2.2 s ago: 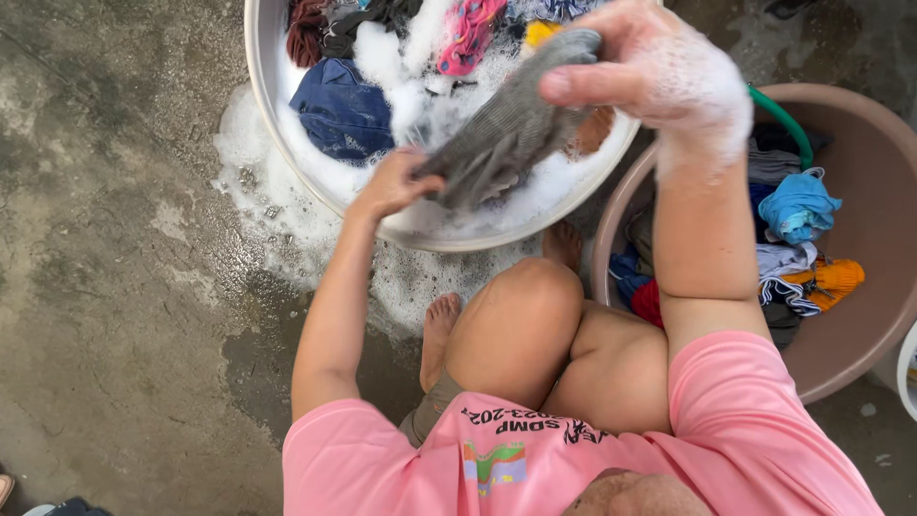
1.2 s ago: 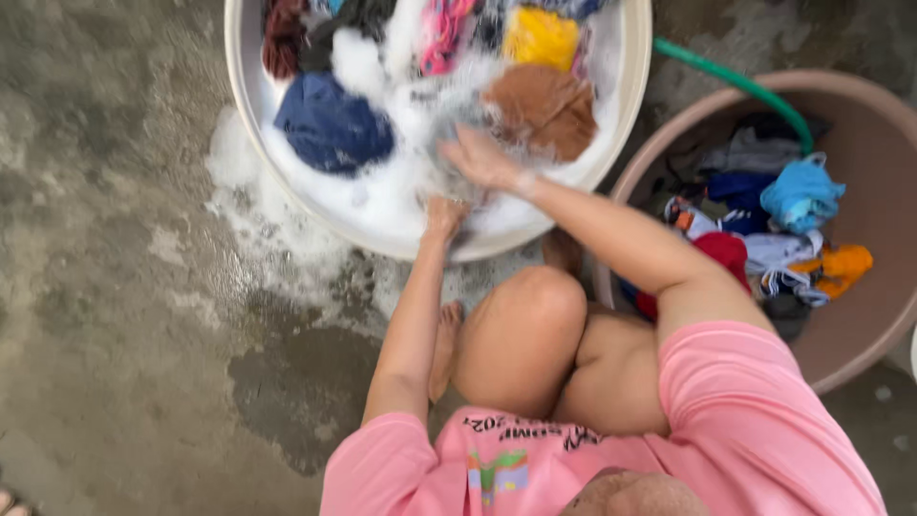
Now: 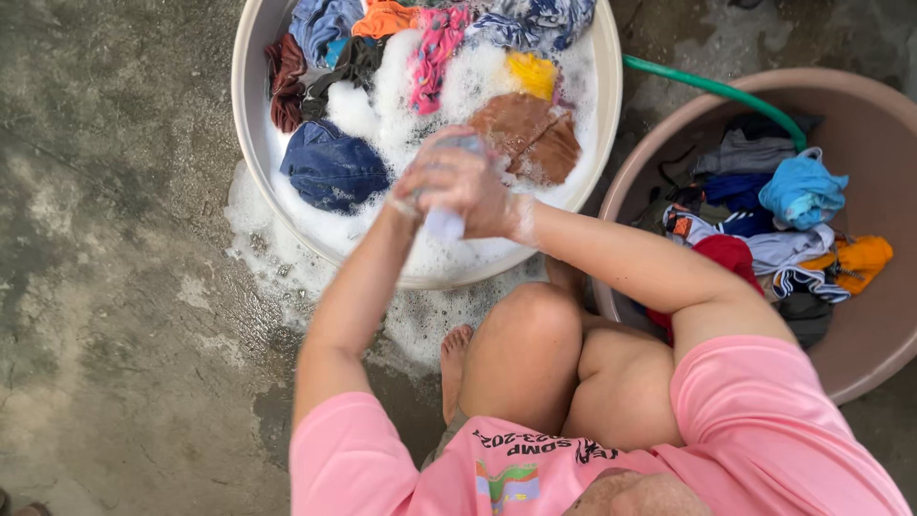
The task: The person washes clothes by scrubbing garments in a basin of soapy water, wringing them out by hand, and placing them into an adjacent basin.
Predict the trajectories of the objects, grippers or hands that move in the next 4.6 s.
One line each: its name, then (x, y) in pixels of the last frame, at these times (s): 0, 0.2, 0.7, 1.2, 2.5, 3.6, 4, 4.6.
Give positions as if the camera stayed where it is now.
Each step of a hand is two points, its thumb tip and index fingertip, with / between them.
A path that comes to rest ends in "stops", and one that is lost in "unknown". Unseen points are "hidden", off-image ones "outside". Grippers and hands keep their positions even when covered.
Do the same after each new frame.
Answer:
gray garment: (451, 169) (485, 175) (749, 264) (783, 273) stops
brown garment: (527, 136) (527, 136) (527, 136) (530, 139) (466, 141) (482, 183) (516, 107) (509, 124)
left hand: (445, 144)/(464, 134) (493, 142)/(494, 156) (675, 208)/(671, 232) (557, 170)/(548, 134) (417, 123)/(406, 109) (478, 212)/(442, 159) (488, 166)/(462, 144) (489, 224)/(478, 187)
right hand: (426, 219)/(433, 206) (447, 234)/(449, 224) (738, 268)/(712, 247) (633, 212)/(618, 209) (513, 162)/(499, 143) (454, 149)/(470, 153) unknown

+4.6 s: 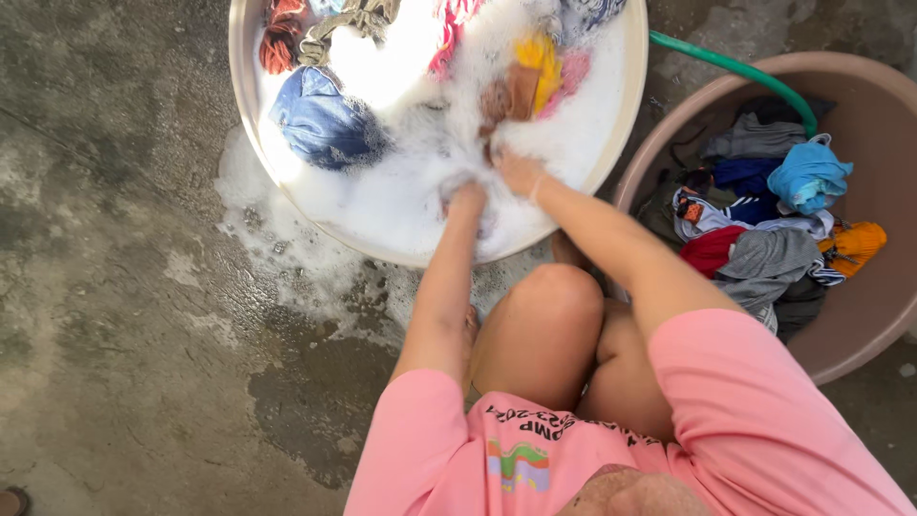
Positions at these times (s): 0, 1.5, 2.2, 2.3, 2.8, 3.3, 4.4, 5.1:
brown garment: (504, 107) (473, 136) (461, 139) (448, 131) (444, 158) (432, 113) (630, 200) (858, 313)
left hand: (483, 211)/(472, 172) (459, 160)/(437, 85) (482, 218)/(478, 199) (482, 211)/(478, 198) (393, 235)/(388, 184) (337, 128)/(364, 94) (567, 144)/(558, 138) (726, 256)/(726, 243)
right hand: (492, 189)/(492, 170) (503, 187)/(482, 49) (496, 235)/(481, 172) (503, 233)/(490, 169) (467, 181)/(471, 118) (514, 138)/(497, 78) (674, 218)/(668, 186) (729, 310)/(749, 313)

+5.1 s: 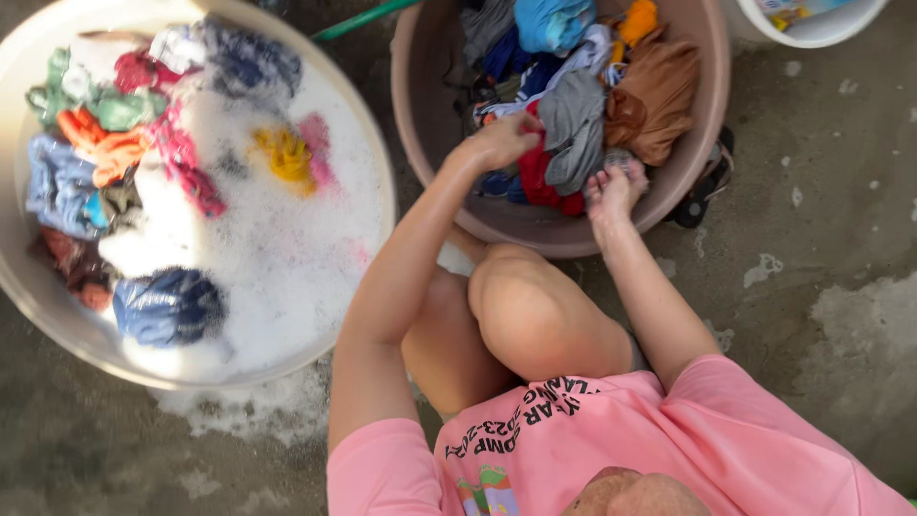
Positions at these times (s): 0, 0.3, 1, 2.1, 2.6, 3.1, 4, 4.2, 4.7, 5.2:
bright pink garment: (358, 255) (346, 244) (318, 216) (261, 222) (284, 230) (267, 222) (229, 203) (256, 204) (282, 234) (548, 144)
left hand: (542, 137)/(541, 122) (356, 179)/(349, 173) (347, 237)/(332, 226) (235, 225)/(267, 198) (242, 215)/(269, 214) (362, 227)/(339, 223) (199, 212)/(189, 206) (260, 203)/(245, 204) (265, 193)/(278, 180) (555, 93)/(534, 78)
right hand: (604, 167)/(627, 155) (393, 174)/(377, 163) (284, 208)/(298, 195) (278, 243)/(258, 214) (284, 222)/(273, 206) (369, 231)/(344, 198) (288, 240)/(241, 179) (244, 139)/(237, 170) (261, 249)/(260, 245) (590, 142)/(561, 128)

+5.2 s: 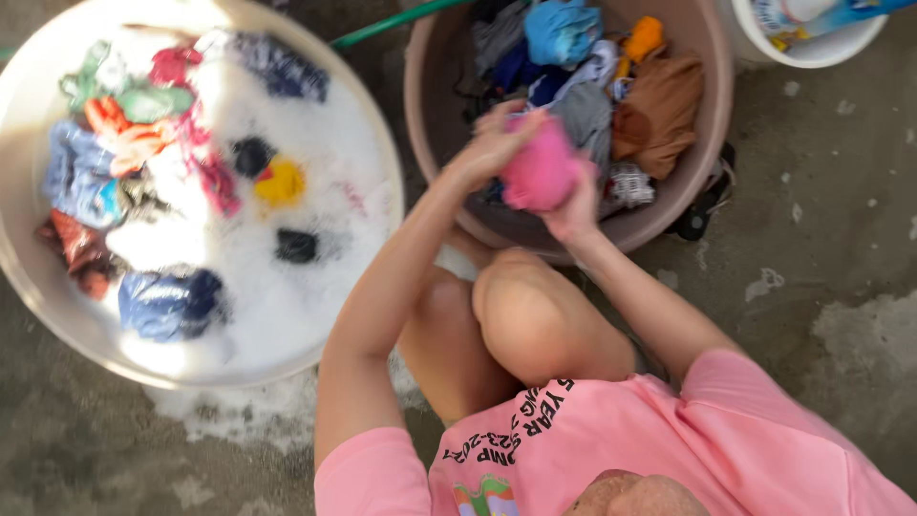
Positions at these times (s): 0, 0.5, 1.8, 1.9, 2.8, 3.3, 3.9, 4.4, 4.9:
bright pink garment: (539, 163) (663, 124) stops
black garment: (297, 245) (319, 224) (254, 279) (297, 268) (207, 243) (243, 300) (211, 278) (284, 280) (537, 169)
left hand: (541, 116)/(521, 103) (338, 223)/(315, 231) (301, 279)/(281, 266) (348, 279)/(318, 259) (304, 253)/(246, 240) (251, 313)/(265, 279) (266, 217)/(303, 210) (325, 197)/(310, 208) (484, 140)/(465, 163)
right hand: (578, 159)/(550, 147) (396, 182)/(386, 174) (292, 255)/(279, 246) (327, 255)/(321, 246) (285, 143)/(291, 151) (267, 218)/(265, 233) (294, 308)/(240, 286) (346, 316)/(310, 319) (576, 168)/(565, 168)

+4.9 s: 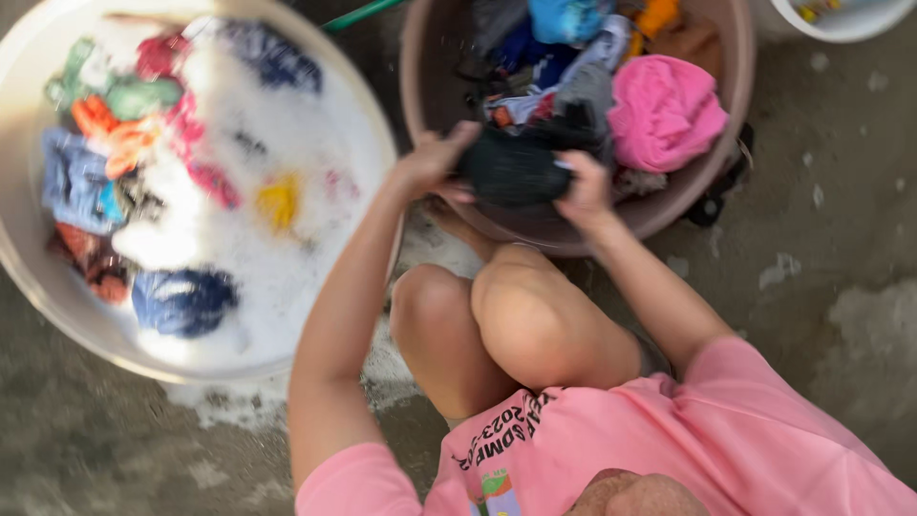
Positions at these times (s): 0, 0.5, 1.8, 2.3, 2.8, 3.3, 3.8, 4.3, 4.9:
black garment: (516, 165) (633, 180) (656, 144) stops
yellow garment: (278, 201) (278, 201) (274, 235) (264, 257) (226, 250) (170, 240) (147, 226) (196, 231) (335, 76)
left hand: (467, 130)/(451, 153) (484, 143)/(471, 131) (308, 243)/(301, 231) (286, 264)/(283, 251) (343, 226)/(327, 212) (188, 307)/(215, 252) (256, 206)/(240, 206) (285, 183)/(289, 175) (390, 85)/(439, 79)
right hand: (566, 154)/(555, 154) (641, 125)/(693, 93) (295, 241)/(299, 228) (273, 209)/(283, 187) (319, 244)/(306, 214) (251, 225)/(236, 196) (257, 165)/(240, 202) (238, 264)/(240, 251) (387, 64)/(414, 76)

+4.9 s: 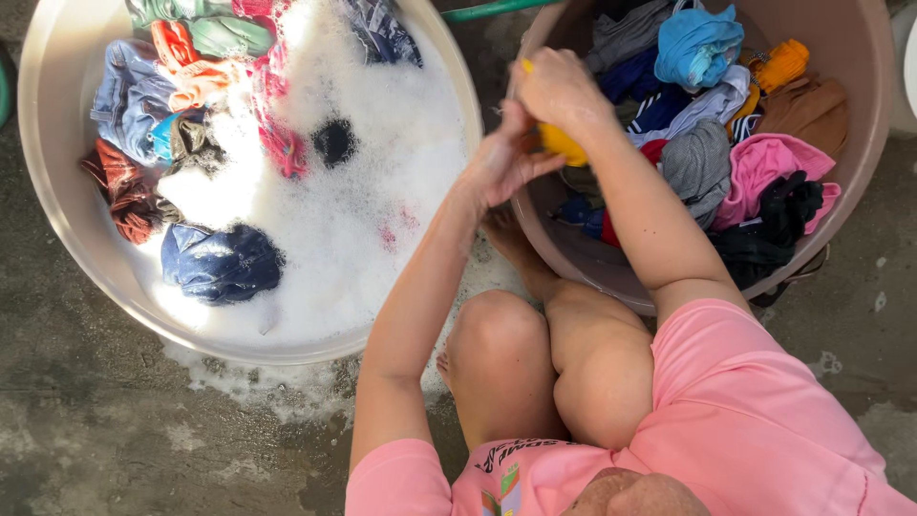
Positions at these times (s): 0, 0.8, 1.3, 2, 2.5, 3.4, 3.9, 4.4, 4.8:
yellow garment: (552, 129) (363, 300) stops
dusty rose garment: (397, 229) (368, 240) (359, 213) (318, 229) (348, 229) (306, 234) (316, 210) (321, 213) (350, 225)
left hand: (501, 98)/(546, 101) (387, 243)/(370, 232) (373, 233)/(330, 222) (303, 228)/(309, 195) (318, 238)/(307, 234) (287, 271)/(280, 226) (254, 245)/(278, 199) (294, 234)/(301, 216) (382, 200)/(376, 208)
right hand: (501, 74)/(521, 91) (374, 230)/(379, 225) (403, 219)/(403, 211) (331, 240)/(323, 232) (374, 169)/(383, 168) (358, 187)/(345, 163) (366, 181)/(342, 144) (338, 181)/(347, 177) (347, 304)/(343, 301)

